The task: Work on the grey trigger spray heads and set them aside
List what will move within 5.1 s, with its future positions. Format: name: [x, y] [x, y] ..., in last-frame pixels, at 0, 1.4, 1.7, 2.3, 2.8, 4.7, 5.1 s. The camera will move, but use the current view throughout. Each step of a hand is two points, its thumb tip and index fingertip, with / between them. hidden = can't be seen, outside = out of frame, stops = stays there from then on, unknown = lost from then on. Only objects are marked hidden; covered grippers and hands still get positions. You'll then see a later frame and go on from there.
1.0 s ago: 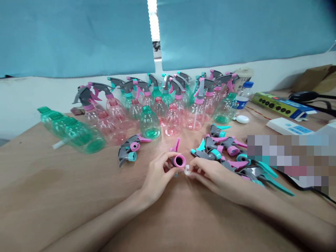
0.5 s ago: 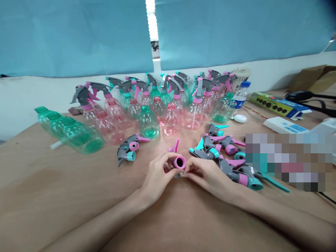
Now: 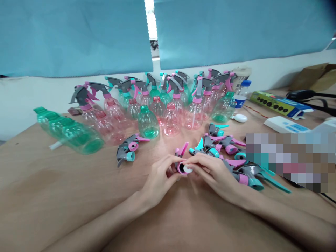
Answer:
small white gasket: [187, 169] [183, 169] [185, 169] [185, 170] [182, 164] hidden hidden
right hand: [190, 165]/[185, 168] [191, 171]/[187, 169] [189, 171]/[187, 171] [189, 171]/[188, 171] [191, 174]/[189, 172] [205, 195]/[206, 186] [194, 176]/[194, 177]

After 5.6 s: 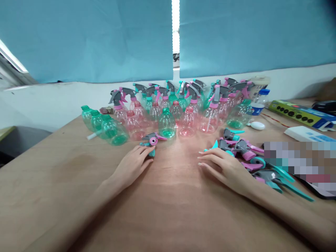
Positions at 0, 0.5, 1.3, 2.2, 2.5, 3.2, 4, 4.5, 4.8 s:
grey spray head with teal trigger and collar: [148, 148] [169, 183] [173, 180] [191, 157] [194, 158] [193, 154] [192, 154] [193, 154] [198, 157]
grey spray head with pink trigger and collar: [152, 139] [152, 139] [146, 158] [143, 160] stops
small white gasket: hidden hidden hidden [192, 158] [195, 160] [196, 155] [195, 156] [195, 156] [200, 159]
left hand: [153, 159]/[156, 149] [175, 188]/[180, 172] [158, 172]/[166, 162] [198, 164]/[197, 156] [199, 164]/[200, 160] [193, 160]/[198, 151] [194, 161]/[196, 154] [194, 159]/[196, 152] [200, 163]/[201, 157]
right hand: [205, 165]/[199, 163] [198, 188]/[191, 166] [185, 193]/[176, 184] [198, 164]/[200, 155] [193, 171]/[197, 160] [197, 164]/[195, 153] [197, 164]/[195, 155] [200, 162]/[195, 155] [201, 164]/[197, 160]

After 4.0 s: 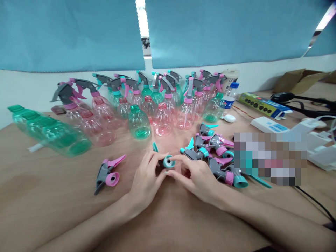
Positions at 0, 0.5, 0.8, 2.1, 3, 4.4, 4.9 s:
left hand: [168, 167]/[170, 159] [167, 166]/[169, 157] [172, 171]/[174, 164] [169, 167]/[169, 159] [167, 167]/[172, 159] [171, 170]/[178, 158] [167, 167]/[167, 163]
right hand: [170, 173]/[169, 161] [172, 170]/[168, 161] [173, 173]/[170, 168] [171, 171]/[169, 163] [172, 170]/[168, 162] [175, 166]/[174, 151] [175, 171]/[169, 166]

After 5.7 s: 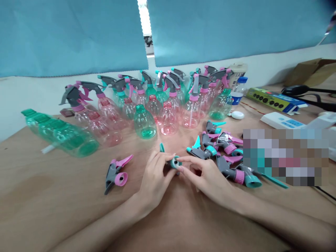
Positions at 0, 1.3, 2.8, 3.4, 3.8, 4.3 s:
small white gasket: [176, 162] [180, 165] [181, 164] [183, 156] [186, 156] [177, 165]
right hand: [180, 168]/[175, 164] [176, 174]/[180, 167] [182, 161]/[186, 163] [186, 154]/[182, 157] [186, 156]/[187, 157] [182, 160]/[178, 164]

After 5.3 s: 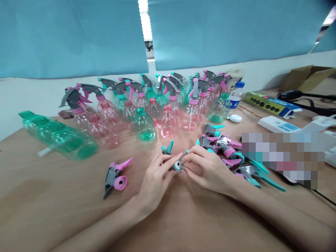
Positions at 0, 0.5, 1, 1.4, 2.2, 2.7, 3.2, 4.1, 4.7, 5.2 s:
grey spray head with teal trigger and collar: [173, 160] [172, 162] [173, 161] [173, 162] [173, 161] [174, 162] [174, 163] [217, 149] [216, 152] hidden
left hand: [175, 168]/[183, 156] [175, 169]/[182, 155] [175, 170]/[184, 155] [177, 169]/[183, 157] [177, 169]/[185, 156] [177, 170]/[185, 154] [178, 171]/[185, 155] [220, 152]/[232, 144] [212, 153]/[222, 147] [143, 167]/[144, 155]
right hand: [186, 168]/[183, 166] [186, 166]/[183, 165] [183, 168]/[181, 166] [184, 167]/[183, 167] [186, 168]/[182, 166] [184, 167]/[180, 165] [184, 169]/[180, 165] [234, 195]/[229, 196] [261, 187]/[255, 162] [207, 175]/[206, 148]

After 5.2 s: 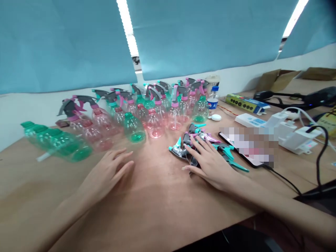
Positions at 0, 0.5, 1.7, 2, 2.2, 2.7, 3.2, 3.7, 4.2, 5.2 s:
grey spray head with pink trigger and collar: hidden hidden [171, 161] [167, 160] [165, 161] [163, 156] [163, 157] [165, 159] [167, 161] [164, 159]
right hand: [184, 165]/[185, 144] [183, 147]/[186, 134] [185, 135]/[185, 136] [170, 167]/[168, 155] [167, 157]/[167, 152] [170, 156]/[169, 156] [168, 164]/[164, 157] [168, 167]/[167, 160] [166, 169]/[168, 165] [179, 147]/[173, 153]

